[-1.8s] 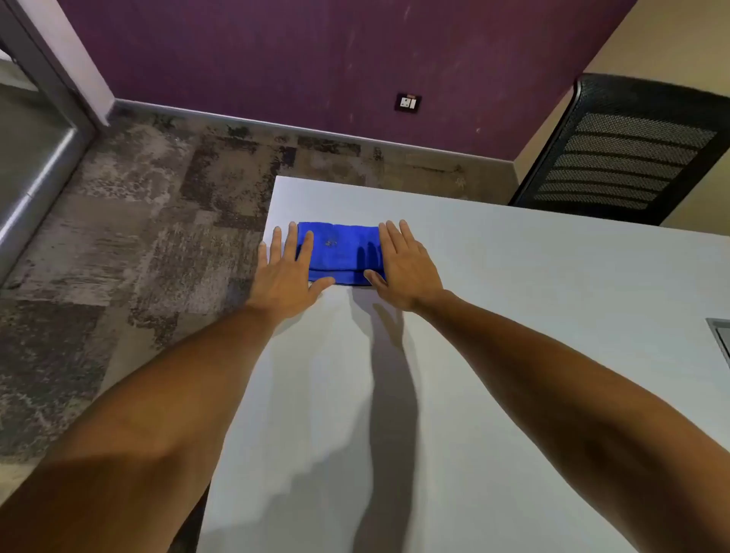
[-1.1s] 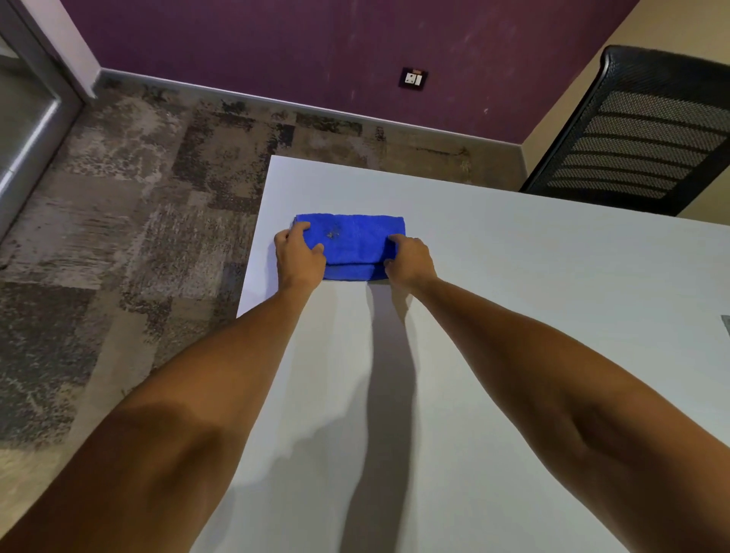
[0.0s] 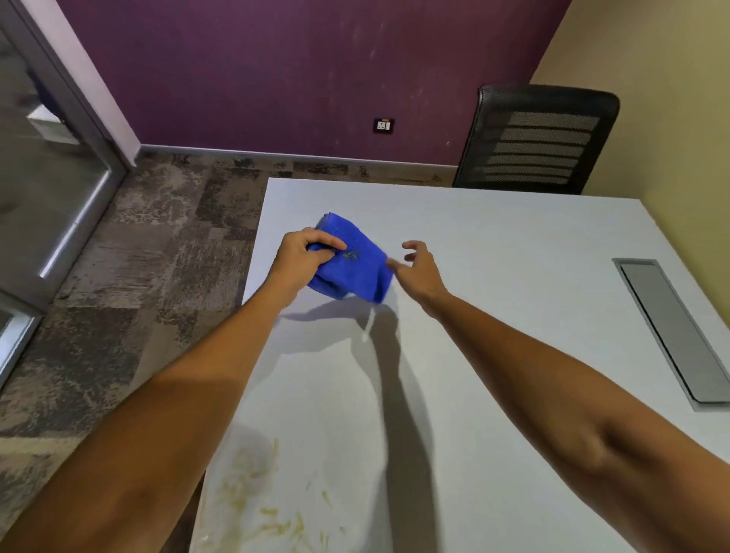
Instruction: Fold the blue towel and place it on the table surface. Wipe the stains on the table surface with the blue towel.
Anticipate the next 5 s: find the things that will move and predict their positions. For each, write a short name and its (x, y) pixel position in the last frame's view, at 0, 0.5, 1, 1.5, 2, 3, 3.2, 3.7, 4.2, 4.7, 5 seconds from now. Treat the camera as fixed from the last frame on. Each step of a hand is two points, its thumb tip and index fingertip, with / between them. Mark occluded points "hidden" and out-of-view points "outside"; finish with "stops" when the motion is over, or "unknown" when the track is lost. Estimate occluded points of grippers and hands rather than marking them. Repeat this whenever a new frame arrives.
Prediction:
blue towel: (351, 260) (402, 438) (426, 518) outside outside (286, 551) (307, 532) (358, 524) (344, 501) (340, 491) (298, 446)
left hand: (329, 254)/(343, 246) (394, 398)/(415, 416) (400, 518)/(379, 472) outside/(337, 524) outside (289, 534)/(252, 488) (310, 519)/(280, 464) (355, 523)/(345, 468) (371, 551)/(370, 501) (366, 526)/(359, 478) (329, 472)/(316, 434)
right hand: (387, 262)/(402, 250) (425, 435)/(405, 401) (438, 509)/(423, 487) outside outside (399, 493)/(409, 447) (407, 486)/(424, 443) (413, 486)/(426, 450) stops

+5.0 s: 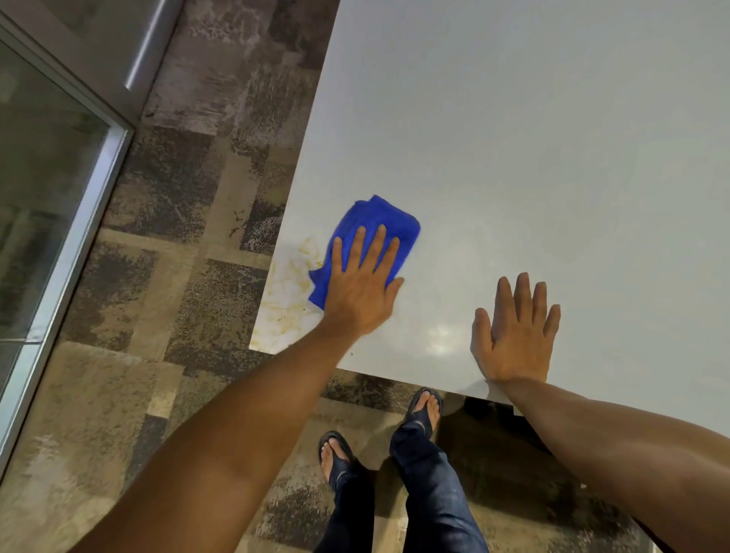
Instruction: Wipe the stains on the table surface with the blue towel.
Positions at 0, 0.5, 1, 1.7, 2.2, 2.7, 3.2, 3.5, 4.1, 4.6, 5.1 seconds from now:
blue towel: (366, 249) (311, 220) (284, 274) (336, 333) (378, 337) (302, 316) (270, 304) (279, 289) (357, 280) (380, 332) (299, 320)
left hand: (396, 279)/(386, 241) (338, 246)/(323, 213) (314, 301)/(300, 265) (356, 379)/(358, 332) (402, 367)/(386, 328) (317, 335)/(302, 302) (287, 313)/(268, 279) (306, 290)/(287, 256) (388, 299)/(397, 261) (410, 352)/(414, 314) (314, 338)/(302, 301)

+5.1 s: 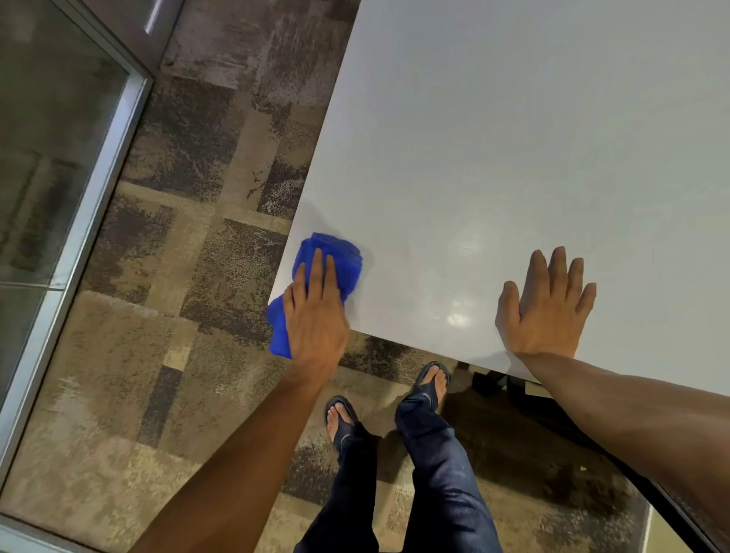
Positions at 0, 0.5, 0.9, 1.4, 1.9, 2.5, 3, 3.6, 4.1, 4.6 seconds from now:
blue towel: (319, 279) (244, 292) (293, 274) (260, 305) (290, 265) (192, 276) (350, 261) (344, 243) (345, 193) (402, 304)
left hand: (333, 299)/(323, 261) (251, 317)/(243, 273) (304, 295)/(300, 251) (259, 330)/(272, 291) (295, 289)/(304, 240) (205, 298)/(207, 253) (380, 283)/(367, 242) (342, 241)/(337, 205) (341, 183)/(346, 191) (407, 315)/(428, 291)

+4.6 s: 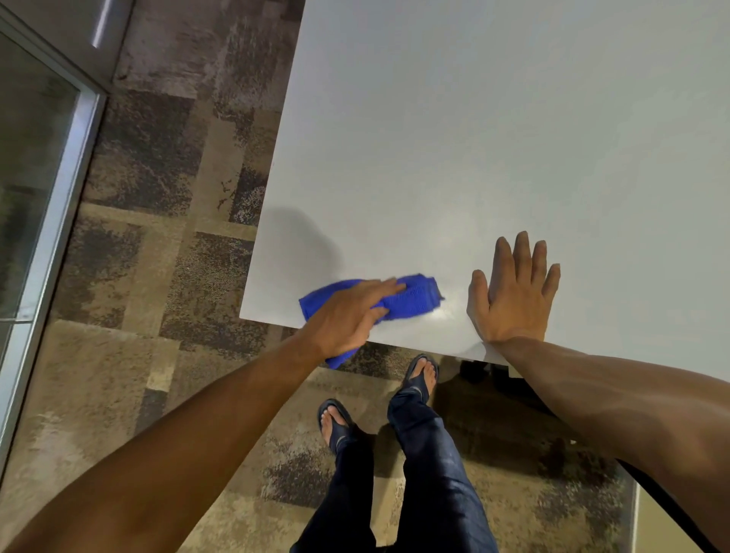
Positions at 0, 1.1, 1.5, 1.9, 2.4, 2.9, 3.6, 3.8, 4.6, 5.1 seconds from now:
blue towel: (374, 303) (407, 251) (398, 347) (301, 383) (261, 313) (273, 299) (439, 331) (441, 346) (373, 367) (327, 429)
left hand: (380, 314)/(399, 288) (417, 252)/(425, 241) (409, 349)/(428, 330) (291, 360)/(308, 352) (236, 294)/(244, 282) (260, 298)/(262, 262) (430, 346)/(440, 298) (425, 340)/(423, 304) (370, 364)/(355, 333) (319, 431)/(299, 402)
right hand: (484, 275)/(510, 245) (496, 282)/(507, 245) (499, 278)/(505, 246) (498, 279)/(505, 246) (497, 279)/(505, 245) (497, 279)/(505, 245) (489, 280)/(505, 246) (498, 279)/(506, 245) (490, 278)/(501, 247) (479, 269)/(495, 240)

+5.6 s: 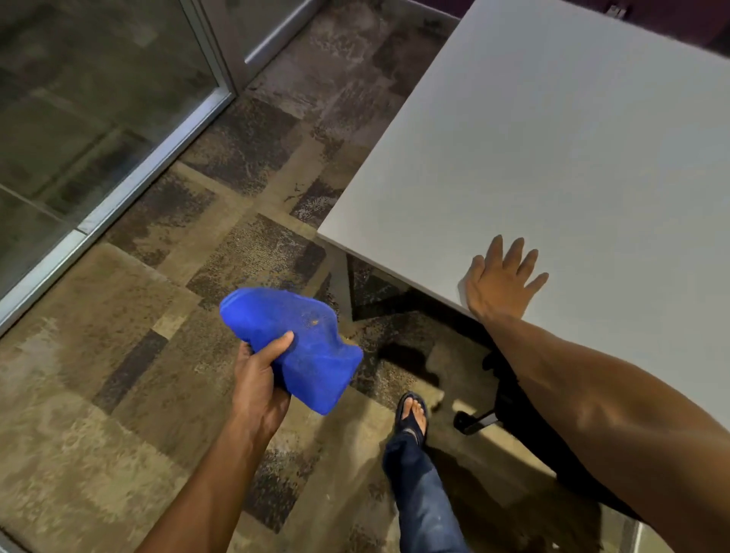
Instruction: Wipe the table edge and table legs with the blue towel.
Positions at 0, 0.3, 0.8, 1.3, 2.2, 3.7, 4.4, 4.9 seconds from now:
blue towel: (297, 344) (262, 338) (281, 308) (286, 295) (325, 243) (410, 342) (358, 349) (310, 274)
left hand: (291, 339)/(283, 317) (266, 343)/(255, 320) (277, 299)/(270, 288) (286, 288)/(279, 276) (339, 253)/(334, 242) (397, 332)/(401, 318) (346, 335)/(359, 328) (324, 291)/(291, 269)
right hand: (483, 261)/(502, 244) (483, 261)/(501, 244) (476, 247)/(503, 239) stops

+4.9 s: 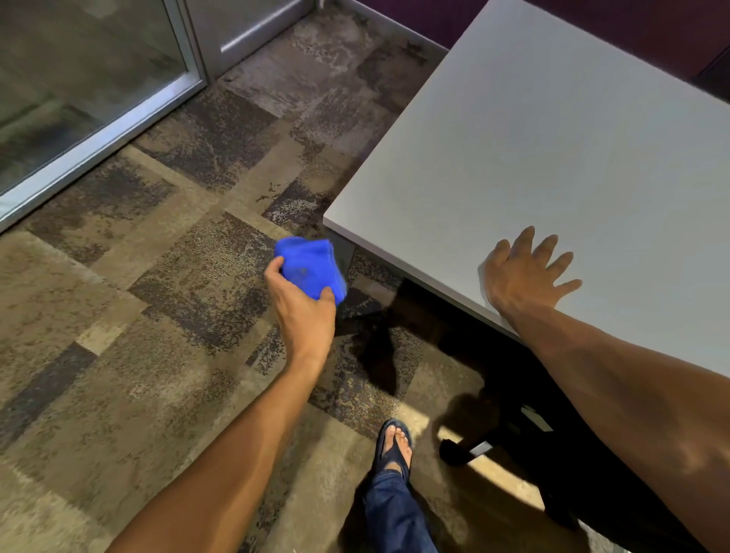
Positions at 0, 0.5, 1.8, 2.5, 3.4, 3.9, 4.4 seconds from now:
blue towel: (310, 269) (332, 242) (475, 327) (444, 385) (416, 204) (307, 146) outside
left hand: (327, 291)/(286, 262) (365, 256)/(324, 231) (494, 363)/(478, 310) (427, 389)/(423, 341) (424, 193)/(358, 188) (265, 115)/(258, 111) outside
right hand: (503, 246)/(531, 234) (503, 247)/(532, 235) (504, 246)/(529, 235) (492, 246)/(522, 236) (502, 273)/(526, 245) (500, 241)/(512, 219) (357, 172)/(393, 146)

